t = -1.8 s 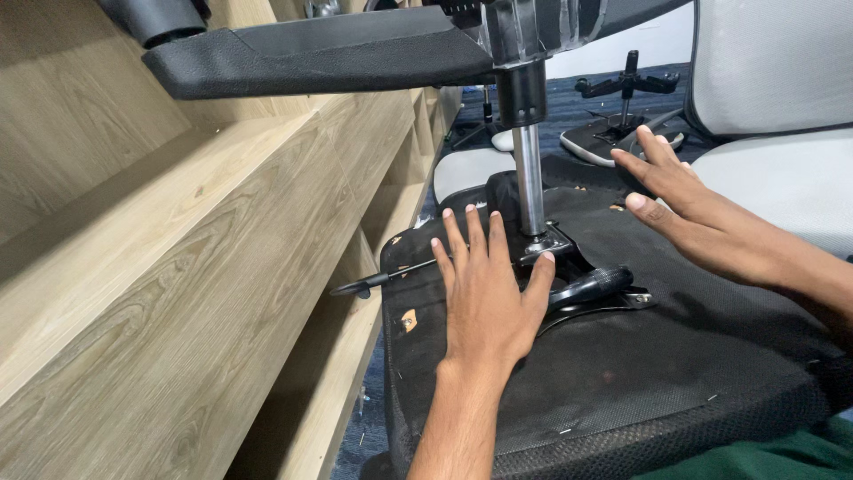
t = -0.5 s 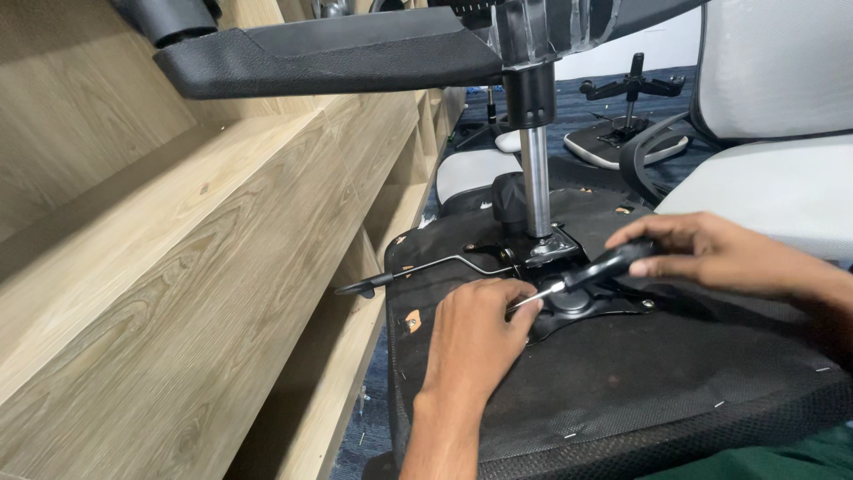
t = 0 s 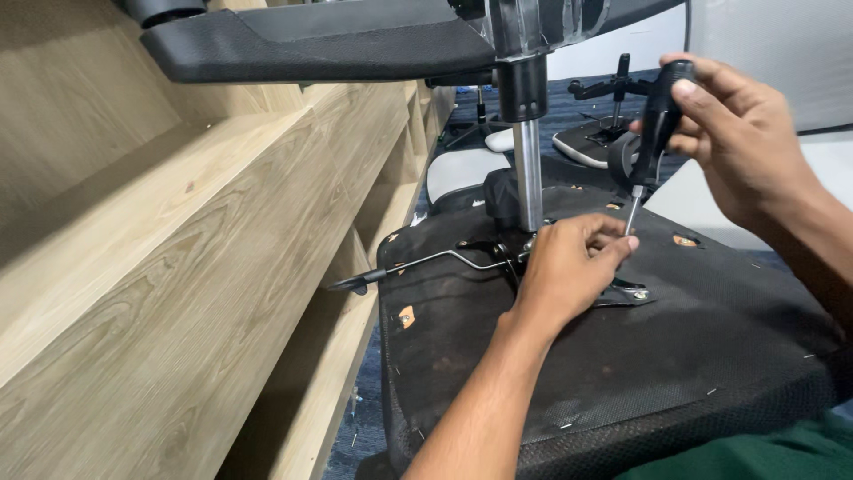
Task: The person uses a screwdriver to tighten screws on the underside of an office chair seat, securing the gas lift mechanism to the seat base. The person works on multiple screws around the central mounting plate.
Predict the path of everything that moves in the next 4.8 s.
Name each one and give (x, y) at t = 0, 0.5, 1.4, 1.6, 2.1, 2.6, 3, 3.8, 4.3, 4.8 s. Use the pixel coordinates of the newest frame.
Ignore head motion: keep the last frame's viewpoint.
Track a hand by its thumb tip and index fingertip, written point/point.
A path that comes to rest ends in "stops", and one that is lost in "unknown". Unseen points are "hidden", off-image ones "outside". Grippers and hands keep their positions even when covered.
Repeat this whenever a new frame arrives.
black-handled screwdriver: (649, 157) (639, 195) (641, 198) (641, 201) (635, 198) (642, 201) (653, 198) (645, 199) stops
left hand: (634, 239)/(627, 228) (657, 269)/(645, 248) (658, 276)/(644, 258) (658, 277)/(639, 258) (653, 291)/(640, 270) (654, 294)/(642, 274) (657, 296)/(647, 277) (657, 299)/(643, 276) (656, 300)/(638, 282) (655, 300)/(634, 282)
right hand: (679, 91)/(664, 65) (628, 148)/(628, 103) (643, 149)/(637, 110) (650, 152)/(638, 118) (650, 137)/(628, 115) (658, 130)/(629, 107) (649, 130)/(651, 122) (664, 129)/(648, 109) (654, 136)/(648, 107) (655, 137)/(649, 106)

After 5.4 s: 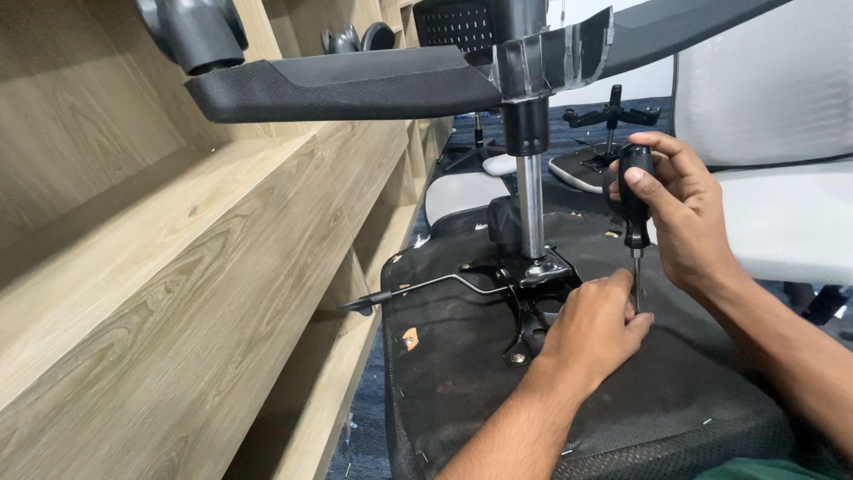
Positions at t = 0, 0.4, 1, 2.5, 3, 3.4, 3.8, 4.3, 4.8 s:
right hand: (627, 179)/(630, 142) (642, 173)/(650, 134) (649, 172)/(640, 144) (638, 173)/(638, 146) (645, 158)/(644, 148) (651, 161)/(650, 148) (660, 164)/(651, 147) (665, 161)/(655, 141) (640, 168)/(638, 143)

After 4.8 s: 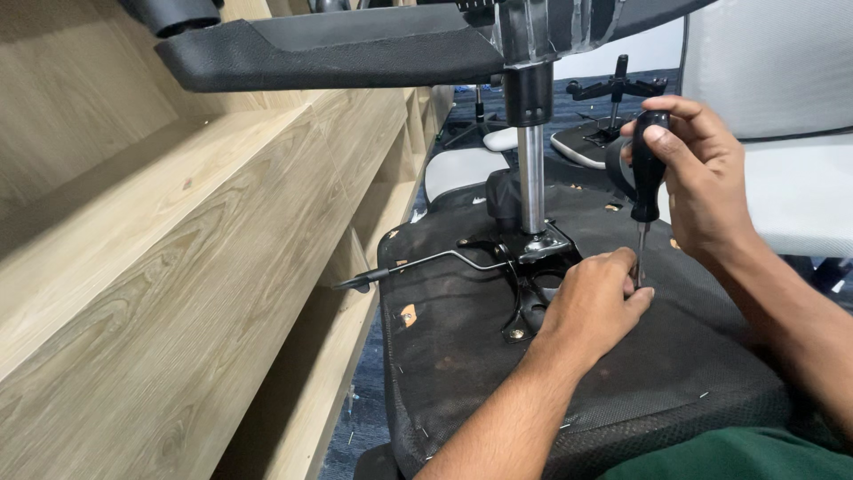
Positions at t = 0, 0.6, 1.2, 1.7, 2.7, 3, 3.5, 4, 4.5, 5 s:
left hand: (649, 295)/(629, 283) (650, 295)/(632, 275) (648, 297)/(630, 282) (648, 298)/(634, 284) (647, 300)/(631, 286) (647, 301)/(632, 288) (645, 300)/(631, 286) (649, 287)/(637, 282) (647, 265)/(642, 245) (647, 269)/(641, 247)
right hand: (648, 137)/(647, 111) (654, 133)/(662, 111) (647, 132)/(648, 107) (669, 131)/(675, 106) (671, 134)/(681, 99) (658, 132)/(668, 117) (655, 141)/(672, 114) (651, 128)/(660, 114) (647, 123)/(643, 120) (668, 122)/(671, 99)

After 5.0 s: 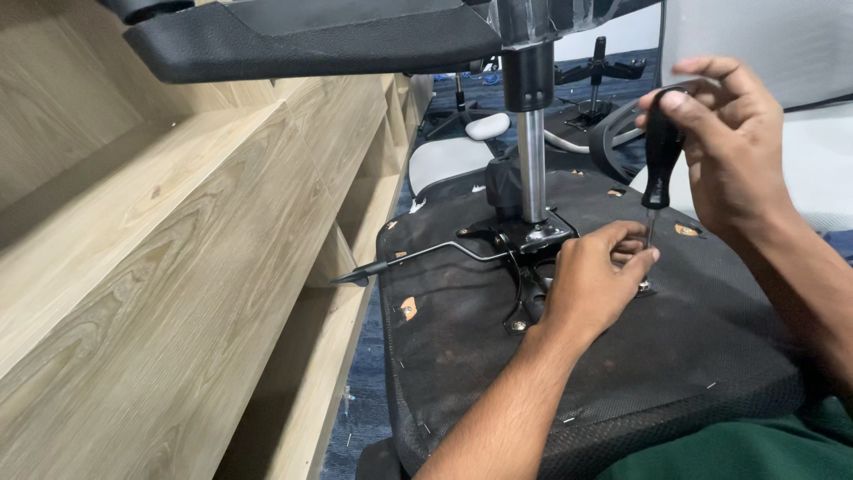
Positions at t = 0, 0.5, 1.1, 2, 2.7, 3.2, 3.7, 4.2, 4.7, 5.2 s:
left hand: (653, 253)/(645, 231) (654, 264)/(647, 239) (653, 270)/(646, 243) (654, 280)/(651, 245) (653, 286)/(652, 252) (654, 283)/(648, 249) (654, 276)/(650, 245) (670, 278)/(657, 231) (654, 267)/(656, 239) (646, 244)/(642, 225)
right hand: (674, 102)/(677, 77) (696, 95)/(673, 85) (680, 96)/(677, 92) (675, 105)/(677, 88) (690, 107)/(681, 97) (673, 99)/(671, 83) (653, 102)/(661, 82) (667, 97)/(678, 90) (663, 95)/(667, 93) (669, 94)/(664, 95)

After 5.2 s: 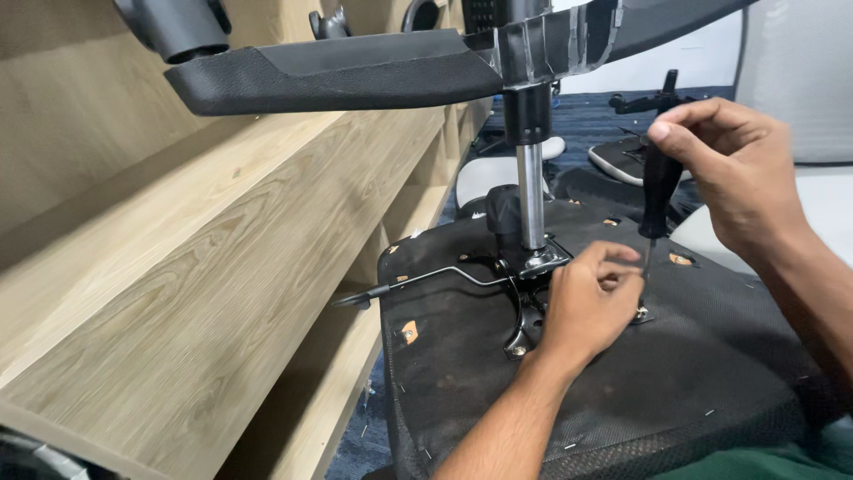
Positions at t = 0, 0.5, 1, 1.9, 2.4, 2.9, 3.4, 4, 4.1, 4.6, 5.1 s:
black-handled screwdriver: (653, 216) (663, 222) (652, 231) (641, 228) (653, 228) (648, 221) (650, 225) (653, 232) (648, 234) (649, 242) (660, 242)
left hand: (631, 278)/(632, 260) (596, 260)/(638, 273) (615, 268)/(634, 273) (635, 293)/(650, 266) (647, 289)/(656, 274) (646, 281)/(648, 265) (654, 287)/(652, 275) (638, 320)/(632, 301) (635, 322)/(638, 296) (639, 332)/(636, 297) (636, 331)/(640, 299)
right hand: (661, 135)/(656, 135) (676, 145)/(680, 128) (678, 152)/(668, 137) (650, 162)/(636, 138) (659, 155)/(647, 132) (658, 146)/(639, 133) (648, 147)/(640, 140) (682, 157)/(658, 150) (657, 161)/(648, 141) (650, 168)/(653, 144) (672, 163)/(677, 135)

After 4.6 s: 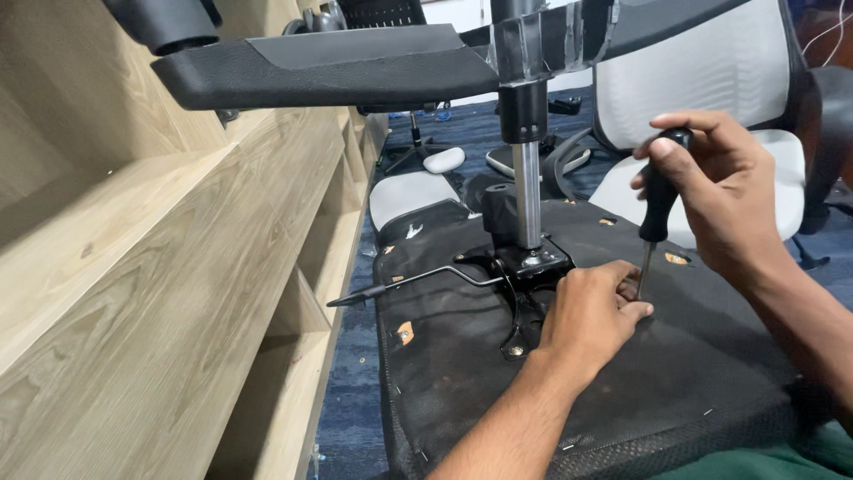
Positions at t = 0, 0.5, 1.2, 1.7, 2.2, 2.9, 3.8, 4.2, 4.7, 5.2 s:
black-handled screwdriver: (656, 220) (665, 219) (665, 221) (652, 215) (655, 202) (656, 203) (658, 214) stops
left hand: (653, 307)/(639, 275) (650, 307)/(644, 276) (661, 315)/(635, 292) (654, 302)/(630, 277) (651, 292)/(628, 269) (654, 288)/(637, 259) (648, 297)/(633, 260) (647, 293)/(634, 283) stops
right hand: (658, 149)/(655, 127) (677, 143)/(675, 117) (671, 153)/(672, 125) (643, 157)/(646, 125) (653, 136)/(650, 108) (690, 126)/(663, 121) (660, 140)/(661, 117) (658, 141)/(657, 111) (649, 148)/(659, 121) (657, 145)/(664, 127)

